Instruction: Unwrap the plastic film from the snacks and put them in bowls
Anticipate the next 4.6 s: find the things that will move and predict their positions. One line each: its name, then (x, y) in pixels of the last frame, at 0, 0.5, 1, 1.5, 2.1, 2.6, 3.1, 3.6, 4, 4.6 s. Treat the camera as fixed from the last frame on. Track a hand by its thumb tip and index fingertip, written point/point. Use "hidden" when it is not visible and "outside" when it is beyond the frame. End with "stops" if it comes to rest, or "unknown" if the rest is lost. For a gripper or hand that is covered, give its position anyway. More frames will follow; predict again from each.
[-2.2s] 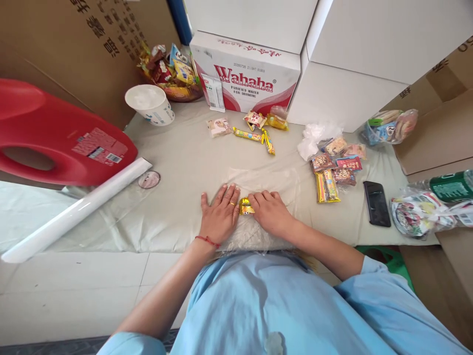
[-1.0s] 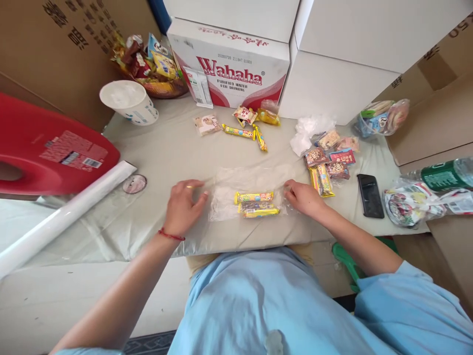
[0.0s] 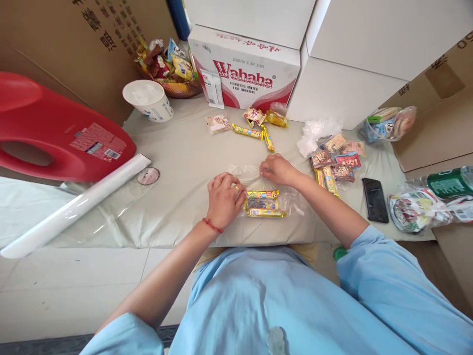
film-wrapped bundle of yellow snack bars: (264, 203) (259, 201) (260, 201) (259, 201) (264, 197) (254, 192) (259, 194) (258, 194) (253, 192) (295, 177)
left hand: (244, 191)/(245, 193) (242, 189)/(241, 188) (221, 213)/(229, 218) (230, 207)/(227, 210) (263, 217)/(266, 199) (260, 215)/(268, 202) (242, 210)/(253, 199) (248, 204)/(256, 205) (243, 214)/(250, 193) (220, 194)/(213, 185)
right hand: (262, 172)/(260, 173) (260, 207)/(253, 205) (259, 211)/(251, 211) (259, 211)/(251, 210) (288, 198)/(291, 190) (259, 190)/(257, 191) (256, 215)/(247, 203) (263, 217)/(257, 202) (253, 204)/(248, 194) (302, 173)/(300, 173)

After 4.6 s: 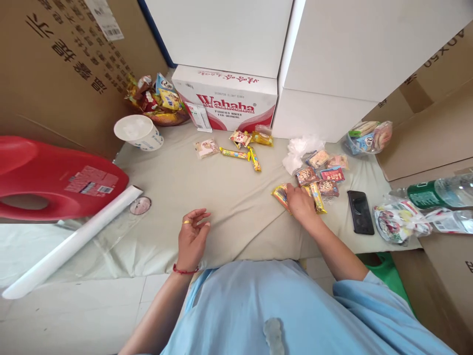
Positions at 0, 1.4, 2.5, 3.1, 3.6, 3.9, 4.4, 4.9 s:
white paper bowl: (139, 133) (235, 219) (244, 224) (275, 205) (297, 206) (292, 198) (404, 144) (377, 128)
translucent pink plastic dish: (164, 115) (164, 115) (164, 115) (164, 115) (157, 119) (170, 152) (210, 183) (212, 185)
heap of assorted snack packets: (157, 97) (157, 97) (157, 97) (157, 97) (152, 105) (171, 139) (216, 176) (216, 177)
left hand: (209, 221)/(203, 212) (230, 234)/(238, 228) (227, 242)/(241, 241) (181, 145)/(182, 137) (171, 130)/(173, 128) (189, 169)/(187, 169) (218, 213)/(218, 207) (221, 214)/(221, 209)
right hand: (289, 192)/(288, 190) (235, 223)/(235, 221) (298, 147)/(313, 132) (288, 226)/(281, 225) (307, 231)/(301, 228) (302, 224)/(294, 221) (391, 162)/(388, 162) (368, 141)/(363, 140)

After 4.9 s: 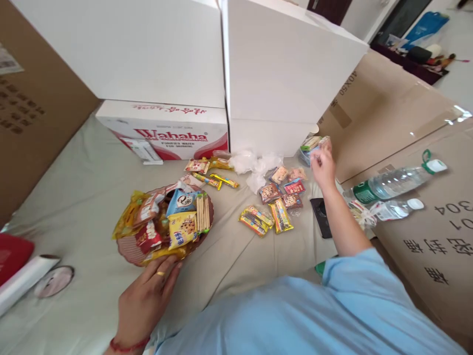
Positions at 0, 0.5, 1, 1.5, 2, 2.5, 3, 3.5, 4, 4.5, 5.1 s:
film-wrapped bundle of yellow snack bars: (256, 220) (256, 220) (256, 220) (256, 220) (256, 220) (256, 220) (256, 220) (260, 215) (252, 240) (230, 232) (231, 231)
film-wrapped bundle of yellow and orange snack bars: (281, 215) (281, 215) (281, 215) (279, 213) (291, 233) (237, 248) (233, 239) (236, 233) (229, 237) (232, 260) (241, 255)
white paper bowl: (316, 146) hidden hidden hidden (314, 133) (314, 133) (314, 133) (314, 133) (314, 133) hidden hidden
translucent pink plastic dish: (164, 229) (196, 206) (191, 192) (218, 264) (233, 252) (234, 257) (233, 256) (232, 252) stops
heap of assorted snack packets: (166, 220) (196, 206) (189, 194) (198, 187) stops
left hand: (178, 262)/(178, 255) (159, 225)/(162, 228) (164, 223)/(155, 235) (170, 309)/(176, 314) (213, 301)/(220, 298) (218, 307)/(225, 304) (188, 291)/(200, 278) (230, 249)/(236, 235) (227, 243)/(236, 232) (223, 257)/(238, 247) (231, 260)/(241, 252)
right hand: (314, 155)/(310, 155) (302, 235)/(296, 232) (300, 226)/(296, 223) (279, 212)/(282, 216) (290, 232)/(295, 217) (242, 244)/(233, 236) (269, 210)/(265, 206) (266, 216)/(263, 207) (261, 238)/(253, 228) (233, 254)/(230, 254) (293, 199)/(294, 201)

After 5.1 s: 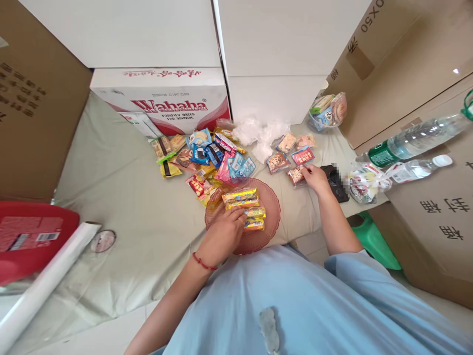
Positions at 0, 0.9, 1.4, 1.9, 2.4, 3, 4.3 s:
film-wrapped brown snack packet: (297, 176) (258, 206) stops
film-wrapped brown and blue snack packet: (277, 162) (277, 162) (275, 163) (230, 217) (224, 224) stops
film-wrapped red and blue snack packet: (302, 156) (302, 156) (302, 156) (302, 156) (297, 157) (290, 172) (250, 229)
left hand: (243, 223)/(251, 217) (206, 232)/(204, 222) (205, 232)/(206, 226) (200, 232)/(203, 226) (192, 241)/(192, 236) (196, 238)/(199, 233) (189, 242)/(193, 236)
right hand: (301, 168)/(301, 171) (256, 190)/(253, 188) (277, 163)/(281, 162) (234, 208)/(226, 206) (296, 149)/(297, 147) (294, 170)/(291, 165) (289, 149)/(283, 150)

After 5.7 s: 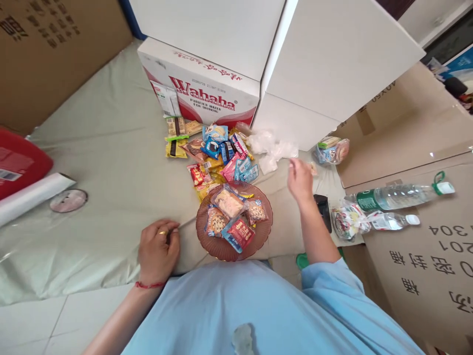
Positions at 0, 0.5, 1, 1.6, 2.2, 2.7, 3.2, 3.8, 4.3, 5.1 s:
translucent pink plastic dish: (234, 221) (234, 221) (234, 221) (233, 222) (285, 210) (325, 177) (329, 164) stops
film-wrapped brown snack packet: (255, 211) (255, 211) (255, 211) (255, 211) (304, 218) hidden hidden hidden hidden hidden
film-wrapped brown and blue snack packet: (217, 222) (217, 222) (217, 222) (217, 222) (272, 203) hidden hidden hidden hidden hidden
film-wrapped red and blue snack packet: (239, 233) (239, 233) (239, 233) (239, 233) (283, 223) hidden hidden hidden hidden hidden
film-wrapped beige cracker packet: (228, 202) (228, 202) (228, 202) (228, 202) (286, 195) hidden hidden hidden hidden hidden
film-wrapped pale pink snack packet: (313, 170) (305, 177) (279, 191) (249, 199) (306, 198) hidden hidden hidden hidden hidden
loose piece of clear plastic film: (268, 164) (268, 164) (268, 164) (268, 164) (268, 164) (268, 164) (268, 164) (271, 164) (241, 198) (255, 210)
left hand: (175, 230)/(179, 226) (177, 230)/(180, 227) (194, 215)/(193, 205) (206, 217)/(199, 207) (214, 229)/(217, 216) (206, 236)/(210, 232) (205, 236)/(209, 234) (237, 193)/(239, 195) (235, 196)/(231, 197) (231, 197)/(235, 193)
right hand: (289, 167)/(284, 160) (304, 174)/(304, 173) (280, 187)/(282, 176) (265, 190)/(268, 181) (308, 225)/(305, 227) (330, 191)/(331, 189) (323, 173)/(324, 171) (269, 169)/(269, 172) (250, 203)/(250, 204) (272, 205)/(274, 205)

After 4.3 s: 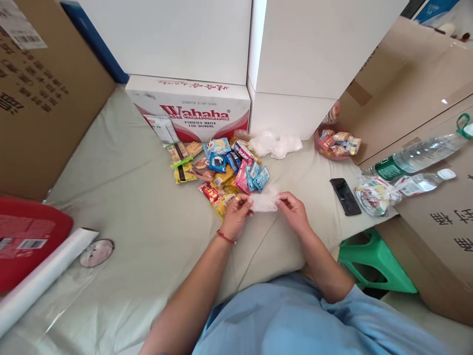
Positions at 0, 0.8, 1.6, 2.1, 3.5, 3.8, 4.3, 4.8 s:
loose piece of clear plastic film: (264, 201) (281, 209) (267, 200) (264, 211) (268, 199) (278, 214) (276, 222) (287, 232)
left hand: (257, 200)/(252, 203) (254, 203)/(255, 198) (254, 202)/(249, 201) (253, 205)/(252, 201) (232, 194)/(228, 200) (242, 207)/(238, 201) (253, 227)/(242, 218) (262, 238)/(263, 234)
right hand: (274, 203)/(273, 205) (296, 199)/(297, 199) (289, 191)/(287, 194) (287, 192)/(282, 193) (297, 220)/(285, 221) (316, 236)/(305, 229) (294, 201)/(297, 202) (304, 200)/(305, 202)

